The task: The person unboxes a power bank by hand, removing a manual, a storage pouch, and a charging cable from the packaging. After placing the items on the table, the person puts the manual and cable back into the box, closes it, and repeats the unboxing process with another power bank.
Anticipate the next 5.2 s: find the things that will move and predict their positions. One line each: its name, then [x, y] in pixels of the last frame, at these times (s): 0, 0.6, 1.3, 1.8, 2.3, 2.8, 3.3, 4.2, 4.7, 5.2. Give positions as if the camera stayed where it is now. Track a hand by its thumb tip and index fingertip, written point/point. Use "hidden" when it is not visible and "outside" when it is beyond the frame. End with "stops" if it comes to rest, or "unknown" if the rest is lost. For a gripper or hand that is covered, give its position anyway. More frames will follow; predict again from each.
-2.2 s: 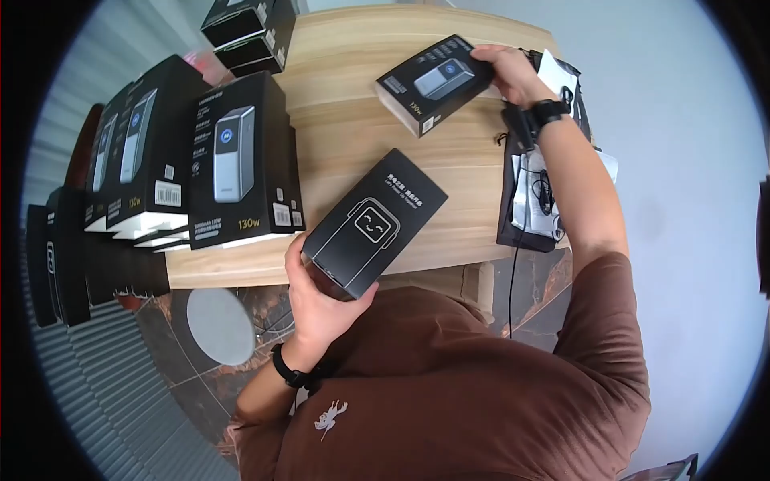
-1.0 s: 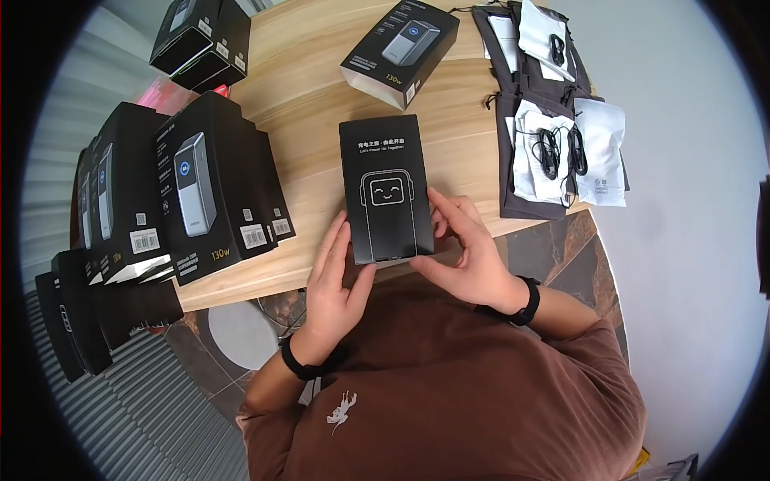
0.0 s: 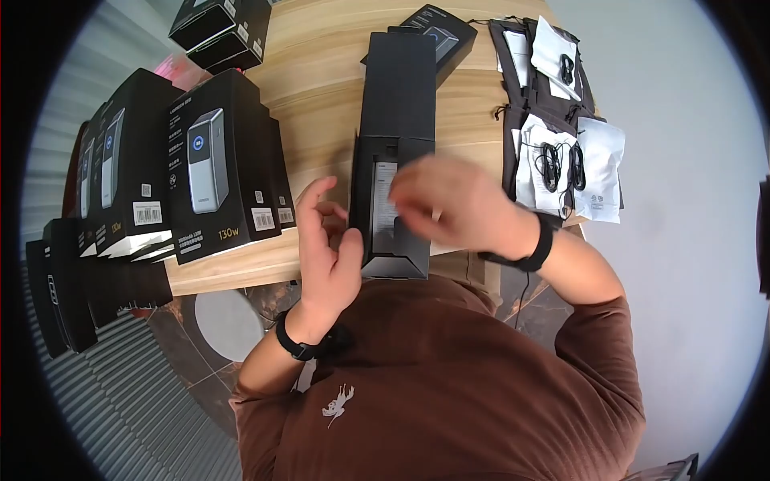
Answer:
black inner box with smiley robot: [395, 198] [393, 196] [394, 194] [395, 197] [399, 193] [392, 185] [412, 180] [400, 180] [395, 190] [399, 188]
white folded paper manual: [384, 198] [384, 198] [391, 217] [392, 226] [405, 221] [440, 258] [494, 218] [485, 104] stops
left hand: [349, 238]/[330, 182] [338, 227]/[328, 192] [374, 242]/[344, 190] [376, 244]/[346, 191] [370, 243]/[343, 191] [397, 273]/[390, 244] [430, 304]/[429, 267] [417, 278]/[423, 253] [399, 266]/[397, 250] [410, 279]/[426, 237]
right hand: [406, 210]/[397, 192] [450, 226]/[453, 212] [399, 209]/[402, 176] [400, 226]/[398, 196] [419, 234]/[388, 201] [434, 260]/[435, 230] [526, 202]/[537, 191] [518, 94]/[526, 66] [438, 187]/[448, 181] [430, 204]/[427, 200]

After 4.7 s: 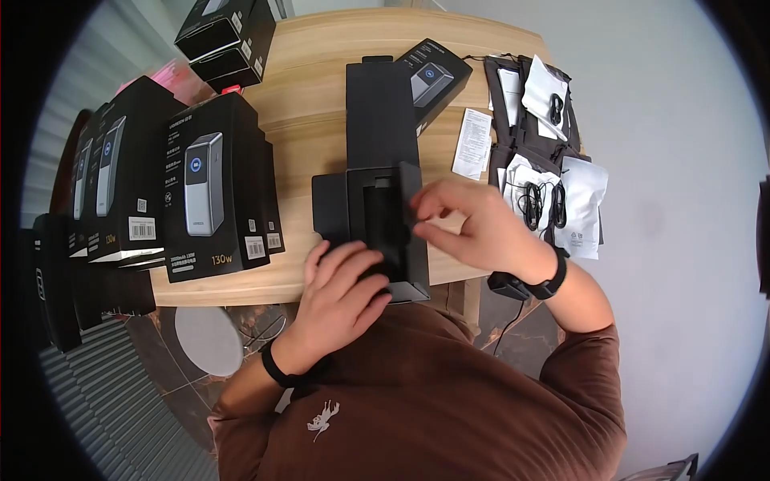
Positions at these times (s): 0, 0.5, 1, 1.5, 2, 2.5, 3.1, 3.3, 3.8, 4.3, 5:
black inner box with smiley robot: [383, 226] [387, 224] [375, 227] [371, 247] [374, 246] [374, 243] [377, 237] [376, 233] [383, 246] [375, 302] hidden
left hand: [382, 298]/[381, 283] [392, 310]/[409, 273] [375, 317]/[391, 285] [368, 316]/[353, 259] [365, 320]/[350, 274] [363, 313]/[355, 286] [371, 312]/[364, 299] [366, 312]/[361, 305] [381, 329]/[354, 290] [362, 365]/[343, 335] unknown
right hand: [424, 227]/[433, 222] [414, 242]/[412, 238] [406, 118]/[414, 85] [406, 313]/[388, 293] [391, 321]/[399, 287] [399, 312]/[394, 297] [403, 311]/[398, 293] [400, 304]/[389, 296] [402, 327]/[395, 324] [477, 344]/[482, 349] [358, 295]/[347, 299]

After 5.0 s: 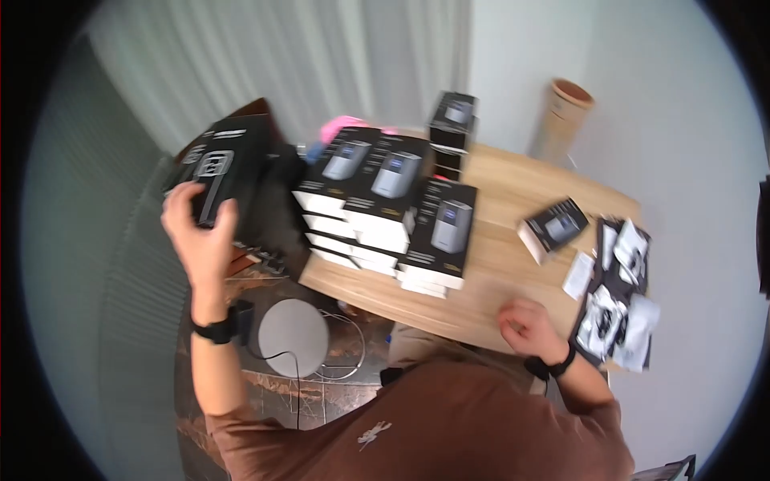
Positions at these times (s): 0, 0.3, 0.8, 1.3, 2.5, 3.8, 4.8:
black 130W power bank box sleeve: [553, 230] [553, 230] [553, 230] [559, 205] [449, 212] stops
black 130W power bank box sleeve: [454, 118] [454, 118] [454, 118] [454, 118] [454, 118] [522, 147] [532, 294]
left hand: [223, 205]/[199, 188] [216, 188]/[196, 180] [372, 316]/[363, 321] [418, 313]/[423, 305] [410, 307]/[411, 301] [412, 320]/[413, 311] [497, 340]/[487, 281]
right hand: [505, 324]/[500, 323] [535, 287]/[530, 286] [577, 225]/[586, 220] [590, 185]/[589, 190] [478, 158]/[494, 132] [546, 134]/[548, 138] [552, 283]/[554, 280]

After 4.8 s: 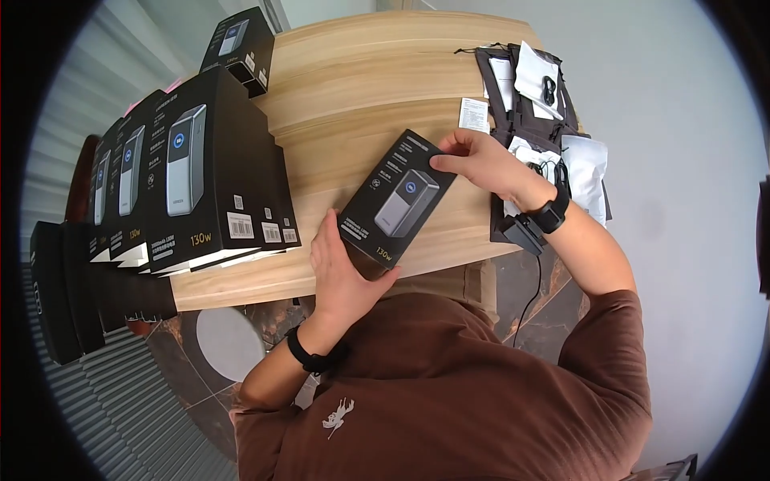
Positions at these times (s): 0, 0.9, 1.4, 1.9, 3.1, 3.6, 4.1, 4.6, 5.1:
black 130W power bank box sleeve: [398, 202] [415, 176] [411, 83] stops
black inner box with smiley robot: [371, 259] [364, 238] [372, 223] [375, 221] [387, 211] [388, 209] [392, 206] [384, 212] [380, 208]
left hand: [391, 270]/[330, 208] [380, 270]/[317, 222] [377, 287]/[311, 241] [375, 287]/[335, 230] [394, 260]/[366, 193] [362, 257]/[336, 201] [353, 238]/[349, 209] [396, 280]/[395, 254] [397, 283]/[394, 267]
right hand: [432, 164]/[436, 155] [455, 127]/[453, 130] [448, 48]/[442, 50] [445, 194]/[433, 171] [407, 131]/[410, 110] [404, 201]/[398, 186] [449, 233]/[456, 226] [441, 222]/[435, 211] [381, 211]/[376, 175]

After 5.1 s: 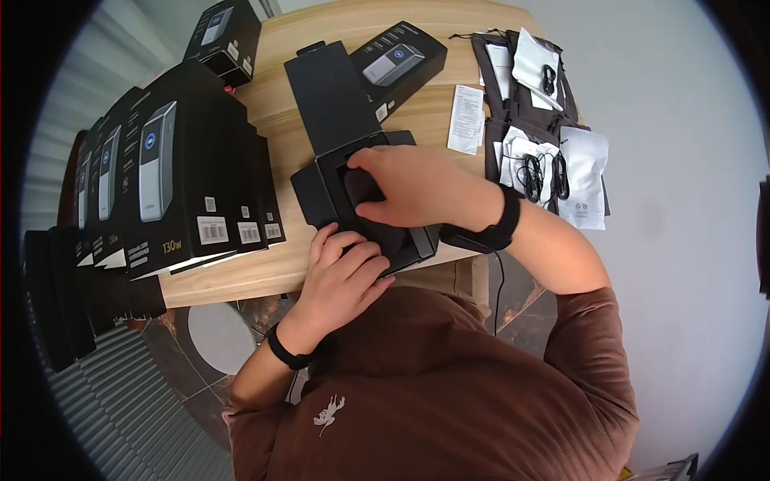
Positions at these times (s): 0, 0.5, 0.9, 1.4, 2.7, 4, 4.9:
black inner box with smiley robot: [367, 202] [374, 204] [366, 185] stops
dark gray drawstring pouch: [367, 198] [390, 221] [397, 252] [398, 255] [418, 235] [433, 236] [456, 234]
translucent bag with black cable: hidden hidden hidden hidden hidden [524, 213] [557, 296]
left hand: [384, 281]/[380, 266] [375, 276]/[358, 255] [370, 263]/[389, 221] [377, 254]/[378, 216] [369, 245]/[362, 224] [374, 210]/[370, 215] [480, 305]/[504, 296]
right hand: [366, 207]/[361, 169] [405, 238]/[422, 211] [395, 242]/[416, 230] [429, 247]/[408, 212] [510, 224]/[481, 208] [506, 226]/[494, 208] [509, 270]/[501, 266]

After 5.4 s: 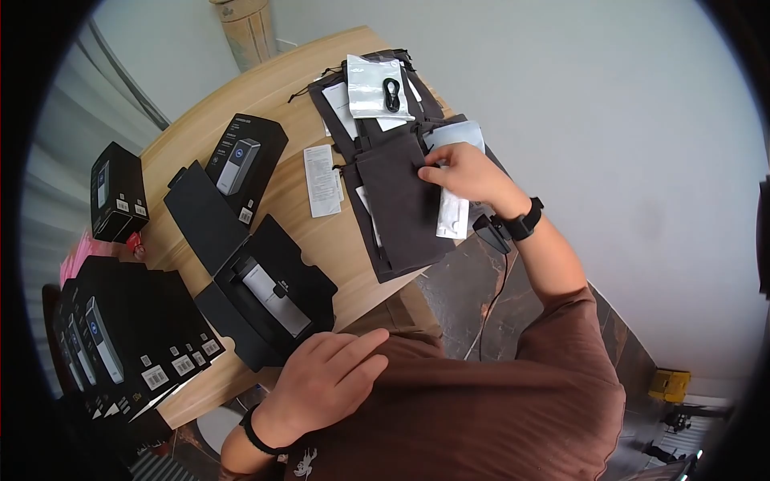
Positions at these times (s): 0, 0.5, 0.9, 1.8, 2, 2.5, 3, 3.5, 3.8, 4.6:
translucent bag with black cable: [454, 212] [354, 313] [302, 309] [277, 309] [279, 314] [295, 319] [309, 329] [306, 319] [253, 316] [270, 317]
left hand: [366, 375]/[381, 358] [380, 358]/[362, 299] [339, 340]/[300, 290] [310, 340]/[276, 298] [324, 346]/[290, 301] [280, 338]/[247, 298] [296, 351]/[258, 292] [297, 377]/[283, 365] [316, 354]/[295, 341] [315, 365]/[309, 364]
right hand: [429, 171]/[430, 165] [316, 271]/[304, 257] [308, 307]/[291, 265] [306, 323]/[286, 292] [305, 326]/[282, 299] [331, 315]/[301, 311] [360, 321]/[310, 314] [327, 331]/[290, 318] [306, 340]/[285, 321] [334, 355]/[325, 347]

